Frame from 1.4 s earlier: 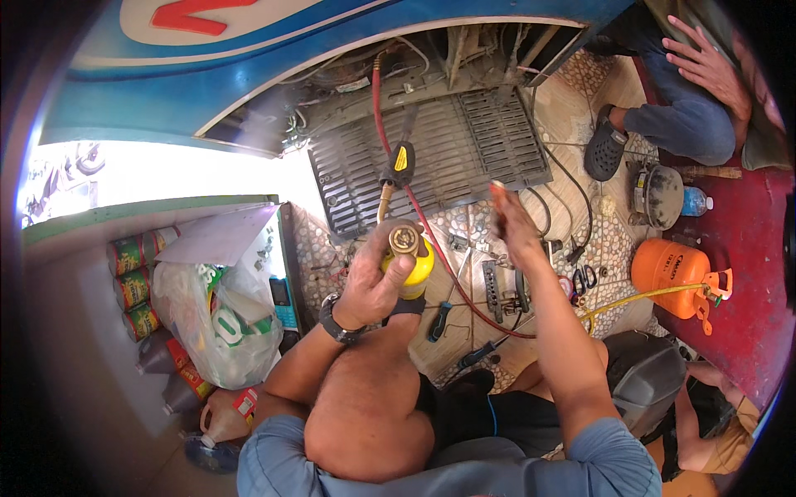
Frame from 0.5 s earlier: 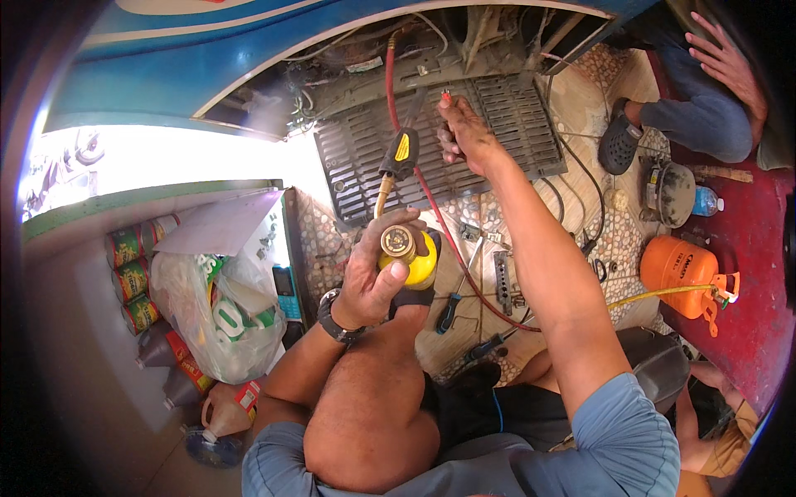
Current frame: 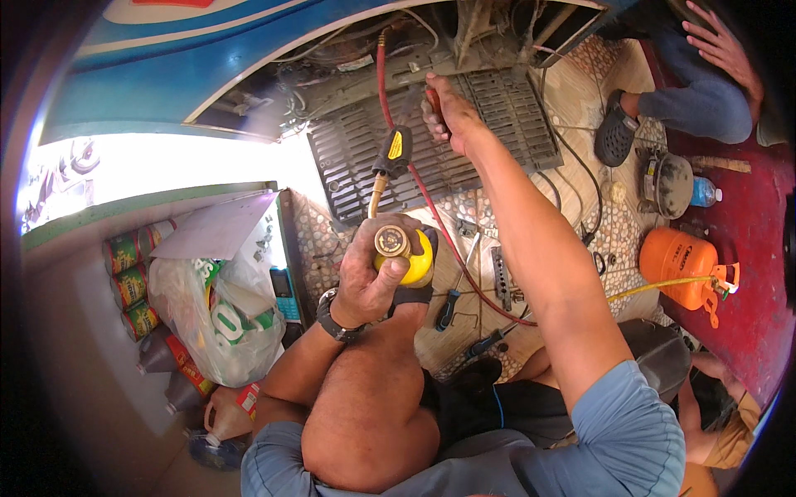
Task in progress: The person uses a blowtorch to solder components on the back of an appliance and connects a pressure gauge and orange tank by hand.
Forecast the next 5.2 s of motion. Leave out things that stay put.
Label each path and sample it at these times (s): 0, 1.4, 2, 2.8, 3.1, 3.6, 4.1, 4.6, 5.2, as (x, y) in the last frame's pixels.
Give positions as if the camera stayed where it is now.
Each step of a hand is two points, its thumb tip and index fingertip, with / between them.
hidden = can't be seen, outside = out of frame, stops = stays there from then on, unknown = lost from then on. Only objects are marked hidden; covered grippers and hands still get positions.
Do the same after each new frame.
blowtorch with yellow canister: (397, 245) (389, 207) (415, 180) (413, 228) (406, 256) (410, 255) (416, 243) (415, 239) (418, 235)
orange lighter: (432, 96) (554, 210) (584, 210) (575, 216) stops
left hand: (403, 265)/(405, 231) (396, 221)/(403, 174) (431, 191)/(419, 168) (428, 244)/(417, 208) (413, 277)/(411, 234) (426, 279)/(414, 235) (430, 261)/(421, 222) (428, 256)/(424, 218) (432, 251)/(425, 209)
right hand: (432, 73)/(428, 109) (548, 210)/(551, 208) (584, 219)/(593, 207) (538, 244)/(559, 224) (537, 248)/(565, 228) (535, 264)/(553, 240) (535, 264)/(549, 241) (529, 263)/(549, 243) (525, 266)/(548, 244)

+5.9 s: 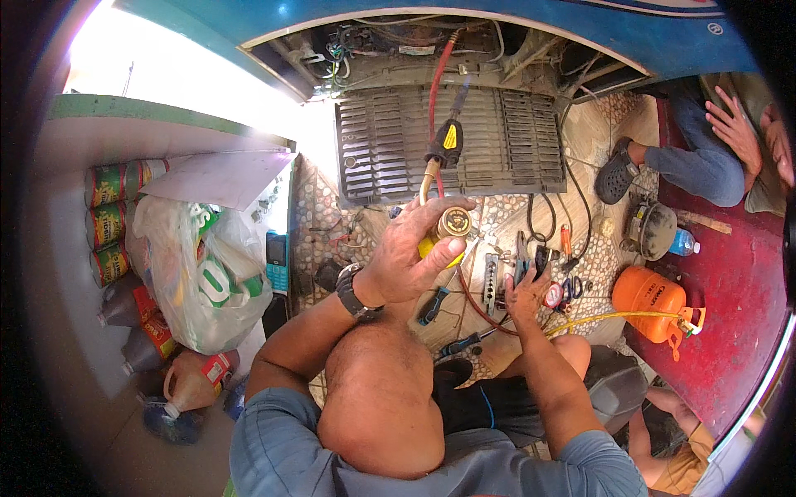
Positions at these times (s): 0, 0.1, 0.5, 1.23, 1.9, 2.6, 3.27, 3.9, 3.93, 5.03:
blowtorch with yellow canister: (453, 227) (453, 226) (454, 225) (478, 177) (492, 176) stops
left hand: (462, 243)/(463, 205) (463, 243)/(465, 205) (465, 241)/(461, 205) (500, 189)/(477, 166) (509, 185)/(492, 161) (500, 179)/(477, 144) (496, 183)/(486, 157) (507, 186)/(483, 157) (507, 186)/(484, 156) (511, 186)/(494, 160)
right hand: (510, 276)/(536, 261) (510, 276)/(536, 261) (509, 276)/(534, 260) (507, 275)/(532, 260) (507, 284)/(532, 265) (494, 294)/(512, 275) (506, 296)/(523, 275) (498, 284)/(515, 267) (498, 283)/(514, 267) (499, 281)/(506, 270)

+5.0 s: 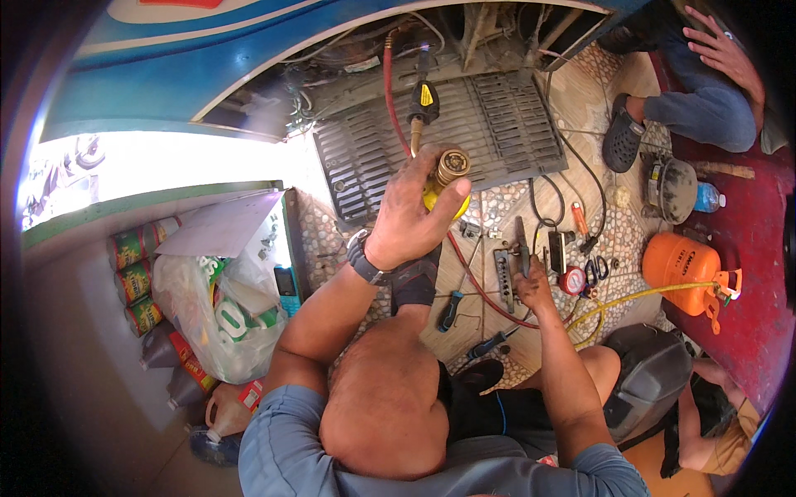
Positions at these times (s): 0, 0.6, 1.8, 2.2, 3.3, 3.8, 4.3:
dark-handled pliers: (522, 248) (528, 249) (475, 90) (474, 91) (473, 89) (474, 89) (465, 88)
right hand: (521, 274)/(527, 261) (522, 274)/(530, 255) (469, 116)/(475, 95) (466, 117)/(479, 91) stops

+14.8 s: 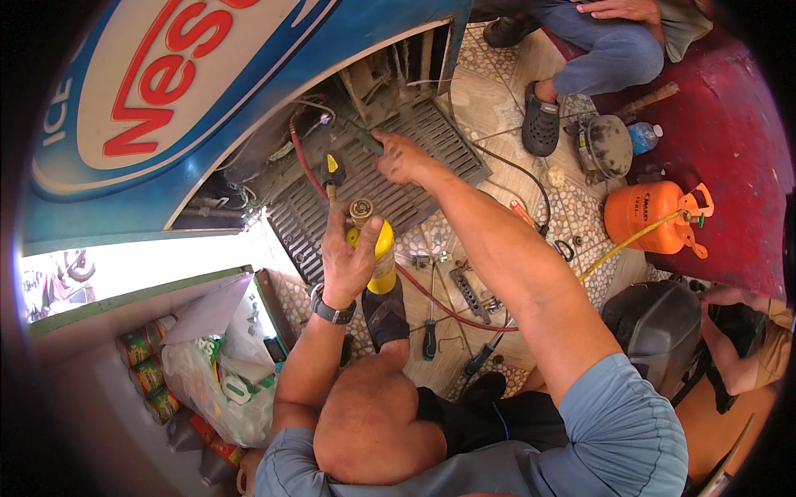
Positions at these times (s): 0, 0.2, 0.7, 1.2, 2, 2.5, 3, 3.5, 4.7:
blowtorch with yellow canister: (364, 220) (365, 220) (365, 221) (363, 222) (370, 220) (365, 222) (368, 226) (358, 230) (357, 240)
dark-handled pliers: (366, 139) (365, 139) (365, 138) (364, 140) (370, 136) (364, 137) (366, 138) (359, 141) (361, 159)
left hand: (378, 218)/(359, 207) (378, 218)/(360, 207) (378, 218)/(360, 206) (376, 220)/(357, 204) (375, 219)/(361, 209) (373, 219)/(359, 209) (369, 228)/(367, 211) (365, 228)/(350, 214) (361, 242)/(360, 221)
right hand: (372, 160)/(373, 131) (374, 160)/(373, 132) (372, 160)/(374, 133) (372, 162)/(371, 133) (370, 159)/(370, 131) (364, 160)/(369, 134) (370, 159)/(373, 135) (359, 165)/(366, 136) (355, 165)/(353, 157)

